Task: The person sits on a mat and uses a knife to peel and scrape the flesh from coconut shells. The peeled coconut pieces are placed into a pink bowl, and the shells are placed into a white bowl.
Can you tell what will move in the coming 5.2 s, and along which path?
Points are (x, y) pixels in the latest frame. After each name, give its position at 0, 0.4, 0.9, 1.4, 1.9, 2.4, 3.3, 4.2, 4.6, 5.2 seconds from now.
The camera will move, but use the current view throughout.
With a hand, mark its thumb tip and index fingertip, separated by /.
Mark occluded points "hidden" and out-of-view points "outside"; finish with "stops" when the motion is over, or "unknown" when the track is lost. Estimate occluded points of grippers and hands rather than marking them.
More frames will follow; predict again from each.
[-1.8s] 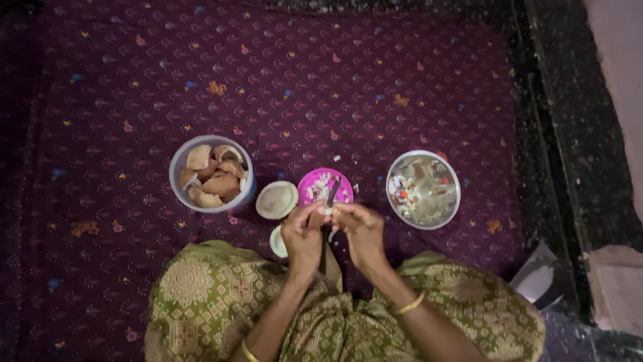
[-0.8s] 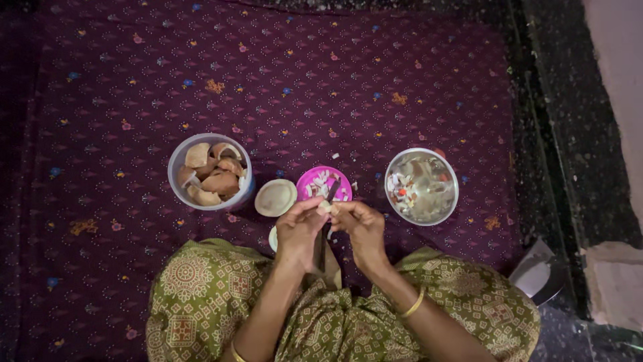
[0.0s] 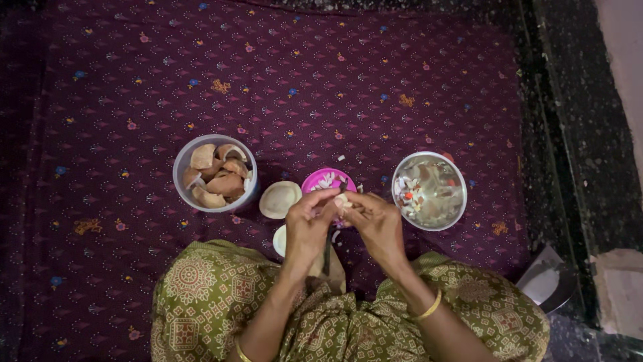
small white coconut piece: (342, 201) (337, 198) (337, 197) (337, 196) (336, 193) (330, 193) (343, 193) (319, 199) (342, 201) (341, 200)
left hand: (336, 207)/(339, 193) (332, 201)/(337, 190) (332, 194)/(331, 191) (332, 194)/(337, 185) (328, 191)/(333, 186) (326, 188)/(329, 182) (340, 196)/(342, 179) (316, 202)/(316, 185) (335, 205)/(337, 195) (334, 206)/(339, 189)
right hand: (344, 210)/(343, 195) (342, 208)/(338, 202) (338, 202)/(341, 193) (341, 210)/(353, 180) (338, 198)/(340, 194) (332, 198)/(340, 196) (357, 195)/(352, 187) (346, 202)/(339, 201) (355, 204)/(351, 186) (354, 205)/(351, 189)

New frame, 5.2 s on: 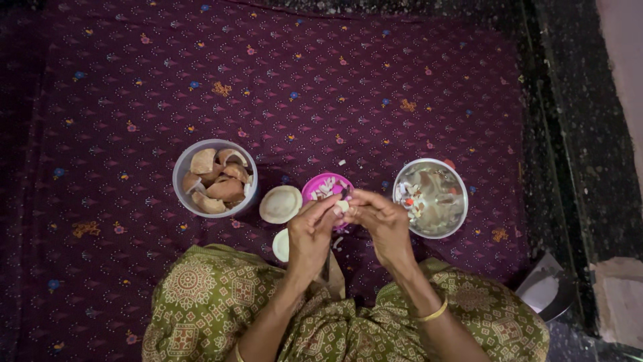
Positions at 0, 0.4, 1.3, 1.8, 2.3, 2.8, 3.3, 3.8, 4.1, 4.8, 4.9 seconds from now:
small white coconut piece: (342, 206) (345, 203) (331, 194) (342, 205) (334, 199) (333, 196) (343, 202) (332, 197) hidden hidden hidden
white coconut half: (282, 245) (282, 245) (282, 245) (282, 245) (282, 245) (282, 245) (282, 245) (282, 245) (282, 245) (312, 243) (309, 237)
left hand: (335, 211)/(340, 195) (342, 206)/(344, 192) (321, 195)/(324, 188) (335, 207)/(339, 195) (329, 196)/(332, 188) (324, 195)/(329, 190) (336, 202)/(341, 194) (324, 192)/(327, 188) (319, 200)/(321, 197) (305, 223)/(305, 226) (298, 222)/(303, 212)
right hand: (355, 210)/(352, 194) (354, 210)/(351, 195) (334, 198)/(341, 196) (346, 210)/(346, 196) (335, 202)/(335, 196) (335, 204)/(344, 195) (346, 208)/(344, 198) (335, 204)/(343, 201) (357, 206)/(352, 199) (354, 216)/(351, 207) (350, 225)/(351, 211)

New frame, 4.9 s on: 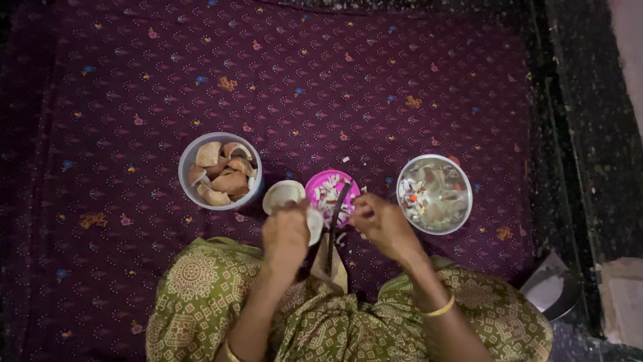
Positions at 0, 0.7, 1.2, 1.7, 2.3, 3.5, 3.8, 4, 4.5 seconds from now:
white coconut half: (311, 224) (337, 202) (334, 196) (340, 196) (323, 190) (340, 216) (335, 193) (321, 186) (336, 199)
left hand: (301, 216)/(307, 207) (333, 184)/(334, 176) (321, 181)/(322, 174) (324, 182)/(325, 170) (306, 173)/(307, 171) (339, 195)/(341, 188) (330, 181)/(330, 172) (320, 179)/(318, 168) (331, 190)/(332, 179)
right hand: (353, 220)/(355, 206) (347, 232)/(350, 200) (341, 223)/(341, 199) (339, 222)/(339, 202) (329, 242)/(342, 206) (348, 244)/(351, 201) (348, 222)/(350, 211) (338, 228)/(345, 209) (346, 229)/(342, 195)

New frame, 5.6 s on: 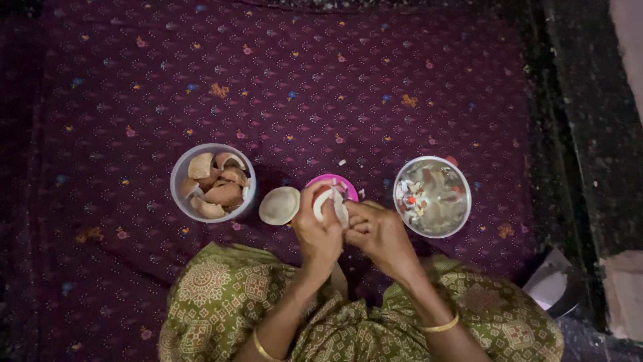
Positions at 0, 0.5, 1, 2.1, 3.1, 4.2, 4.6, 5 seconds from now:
white coconut half: (331, 207) (317, 194) (330, 209) (328, 209) (314, 195) (327, 200) (325, 198) (313, 188)
left hand: (326, 198)/(324, 184) (313, 189)/(314, 181) (325, 201)/(323, 186) (322, 202)/(328, 190) (305, 194)/(312, 184) (320, 189)/(321, 177) (316, 189)/(320, 177) (309, 180)/(305, 172)
right hand: (343, 234)/(337, 211) (328, 219)/(332, 205) (344, 236)/(340, 206) (340, 237)/(341, 200) (326, 223)/(335, 208) (337, 229)/(335, 206) (336, 225)/(337, 202) (329, 218)/(332, 205)

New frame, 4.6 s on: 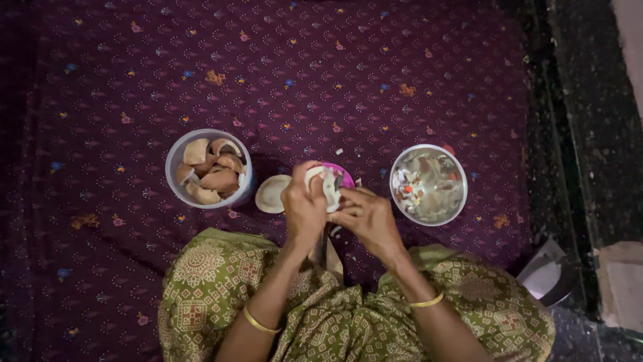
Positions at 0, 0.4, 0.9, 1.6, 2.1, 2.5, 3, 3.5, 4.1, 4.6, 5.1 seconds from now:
white coconut half: (323, 188) (311, 179) (323, 192) (325, 188) (313, 184) (326, 197) (326, 192) (308, 184) (328, 190) (310, 182) (331, 195)
left hand: (314, 179)/(317, 167) (307, 170)/(303, 162) (319, 184)/(314, 168) (323, 179)/(325, 164) (310, 174)/(308, 161) (323, 190)/(326, 174) (322, 187)/(325, 169) (306, 175)/(302, 167) (326, 182)/(323, 171) (308, 170)/(304, 160) (327, 191)/(330, 173)
right hand: (333, 215)/(334, 193) (326, 208)/(329, 196) (346, 223)/(349, 188) (334, 214)/(333, 193) (331, 221)/(339, 184) (340, 223)/(336, 200) (338, 218)/(334, 198) (327, 209)/(344, 210) (340, 216)/(335, 191) (325, 201)/(346, 202) (342, 220)/(339, 196)

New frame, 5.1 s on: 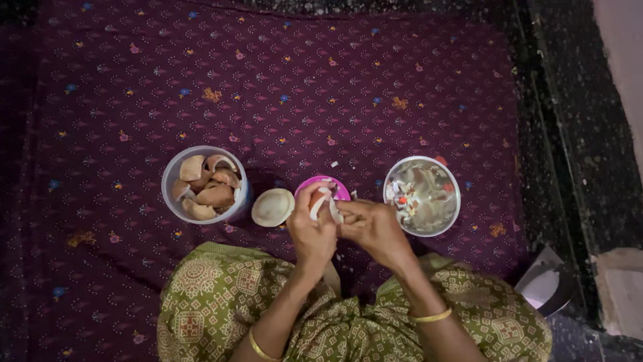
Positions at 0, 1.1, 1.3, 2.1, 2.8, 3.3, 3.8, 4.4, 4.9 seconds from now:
white coconut half: (325, 206) (309, 203) (321, 207) (315, 194) (307, 200) (320, 202) (319, 200) (308, 187) (314, 196)
left hand: (321, 202)/(324, 184) (302, 197)/(302, 180) (317, 201)/(315, 186) (312, 189)/(309, 176) (305, 188)/(303, 181) (321, 199)/(322, 181) (316, 200)/(316, 178) (306, 178)/(304, 169) (316, 195)/(315, 182)
right hand: (336, 230)/(333, 206) (328, 237)/(327, 214) (332, 230)/(326, 205) (331, 218)/(329, 205) (324, 224)/(328, 199) (330, 227)/(327, 202) (331, 227)/(331, 201) (327, 217)/(331, 200) (329, 217)/(329, 210)

